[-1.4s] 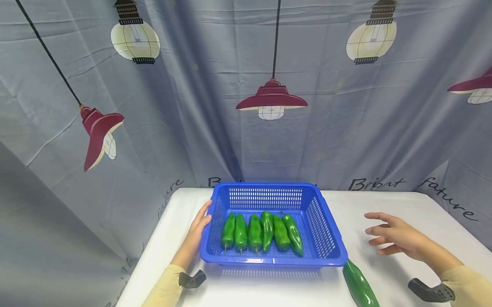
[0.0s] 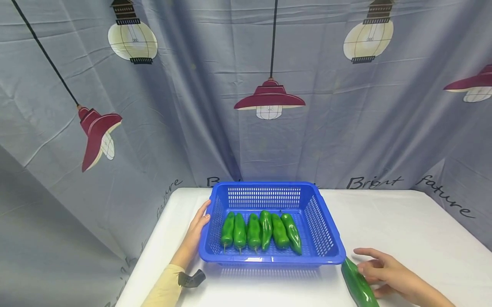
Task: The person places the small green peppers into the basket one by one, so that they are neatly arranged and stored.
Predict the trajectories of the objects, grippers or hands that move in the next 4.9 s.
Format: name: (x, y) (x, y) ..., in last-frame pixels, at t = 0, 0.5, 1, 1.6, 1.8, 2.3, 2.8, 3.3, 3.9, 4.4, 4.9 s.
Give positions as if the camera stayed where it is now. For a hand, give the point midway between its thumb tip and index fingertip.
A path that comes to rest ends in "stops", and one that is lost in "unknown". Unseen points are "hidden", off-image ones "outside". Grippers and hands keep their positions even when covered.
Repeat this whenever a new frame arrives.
green pepper: (359, 285) (359, 286) (359, 285) (359, 285) (362, 280) (364, 236) (329, 211) (307, 210) (304, 219) (304, 226) (303, 231)
right hand: (362, 260) (355, 262) (354, 264) (354, 265) (356, 258) (360, 215) (324, 194) (305, 196) (302, 205) (303, 210) (302, 213)

